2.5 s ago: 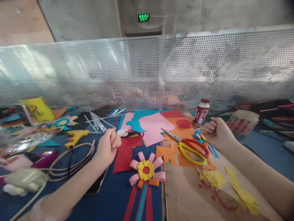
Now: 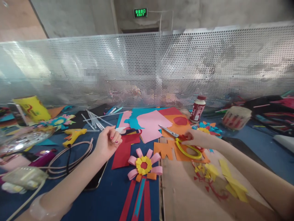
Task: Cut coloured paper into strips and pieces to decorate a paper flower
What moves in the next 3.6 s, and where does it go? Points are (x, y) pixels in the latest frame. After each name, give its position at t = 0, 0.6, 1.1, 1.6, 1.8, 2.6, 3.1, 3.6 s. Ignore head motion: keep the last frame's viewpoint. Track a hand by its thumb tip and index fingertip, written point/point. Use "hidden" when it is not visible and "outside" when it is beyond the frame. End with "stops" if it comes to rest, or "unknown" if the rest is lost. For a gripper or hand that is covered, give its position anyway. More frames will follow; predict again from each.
scissors with yellow and red handles: (181, 142) (184, 140) (217, 101) (229, 88) (238, 84) (217, 92) (210, 98) (213, 97)
left hand: (117, 127)/(110, 138) (137, 126)/(136, 135) (157, 131)/(154, 129) (168, 136)/(169, 134) (168, 133)/(167, 130) (180, 125)/(177, 125) (211, 102)/(209, 111) (204, 118)/(199, 122)
right hand: (183, 142)/(187, 138) (187, 141)/(192, 143) (221, 106)/(213, 104) (229, 101)/(228, 97) (234, 99)/(232, 89) (224, 106)/(215, 94) unknown

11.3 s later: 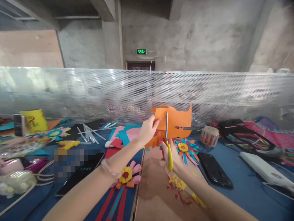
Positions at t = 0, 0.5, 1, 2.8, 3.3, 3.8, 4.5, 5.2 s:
scissors with yellow and red handles: (168, 145) (170, 143) hidden (144, 150) (144, 150) (144, 150) (144, 150) (158, 153)
large orange paper sheet with cut-outs: (174, 125) (177, 124) (172, 145) stops
small orange paper rectangle: hidden hidden (148, 119) (152, 162) (155, 157) (155, 157) (154, 157) (146, 146)
left hand: (159, 120)/(157, 124) (163, 121)/(159, 126) (148, 119)/(148, 122) (149, 157)/(150, 156) (152, 156)/(152, 157) (153, 159)/(152, 157) (153, 159)/(153, 157) (143, 149)/(144, 147)
right hand: (160, 142)/(160, 141) (171, 147)/(167, 145) unknown

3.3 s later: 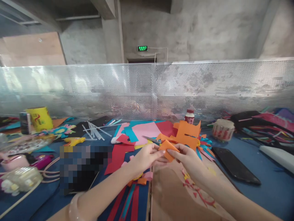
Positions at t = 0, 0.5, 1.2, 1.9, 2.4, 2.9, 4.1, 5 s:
scissors with yellow and red handles: (156, 141) (156, 141) (156, 141) (169, 148) (169, 146) (155, 139) (154, 142) (158, 135)
small orange paper rectangle: (169, 150) (168, 151) (167, 151) (157, 139) (158, 139) (163, 141) (163, 146) (166, 144)
left hand: (165, 149)/(164, 151) (166, 152)/(165, 151) (167, 153)/(165, 151) (154, 142)/(155, 141) (156, 143)/(156, 142) (160, 144)/(160, 143) (162, 148)/(159, 150) (160, 146)/(155, 148)
right hand: (170, 150)/(169, 152) (168, 152)/(169, 152) (168, 151)/(167, 151) (168, 147)/(170, 144) (168, 144)/(171, 142) (163, 145)/(162, 143) (160, 125)/(167, 139) (172, 124)/(173, 131)

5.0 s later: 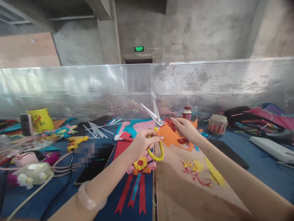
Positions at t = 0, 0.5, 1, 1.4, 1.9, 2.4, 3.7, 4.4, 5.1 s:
scissors with yellow and red handles: (160, 126) (151, 122) (153, 124) (152, 123) (152, 123) (161, 119) (175, 140) (175, 144) (176, 144)
small orange paper rectangle: (167, 135) (158, 129) (159, 131) (158, 130) (159, 129) (169, 132) (157, 133) (158, 117) (160, 117)
left hand: (162, 137)/(158, 139) (157, 132)/(154, 136) (158, 133)/(155, 137) (156, 132)/(155, 135) (156, 131)/(154, 136) (164, 134)/(163, 136) (154, 134)/(156, 124) (158, 121)/(159, 117) (163, 121)/(162, 116)
right hand: (172, 118)/(172, 124) (158, 137)/(159, 123) (157, 137)/(160, 124) (164, 130)/(162, 126) (167, 129)/(166, 128) (158, 132)/(163, 118) (173, 149)/(172, 146) (169, 148)/(170, 146) (169, 147)/(170, 145)

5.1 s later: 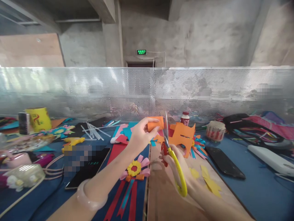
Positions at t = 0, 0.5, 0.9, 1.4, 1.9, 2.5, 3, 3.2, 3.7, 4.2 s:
left hand: (158, 128)/(158, 122) (159, 129)/(159, 123) (159, 129)/(158, 123) (159, 130)/(159, 123) (159, 130)/(160, 124) (160, 130)/(161, 124) (160, 131)/(161, 124) (161, 131)/(162, 124) (161, 131)/(162, 125) (155, 128)/(153, 118)
right hand: (163, 155)/(165, 152) (164, 156)/(164, 152) (163, 156)/(164, 153) (166, 159)/(164, 153) (166, 159)/(164, 152) (164, 157)/(165, 155) (165, 158)/(165, 157) (165, 157)/(165, 159) (165, 155)/(167, 161) (165, 149)/(167, 157)

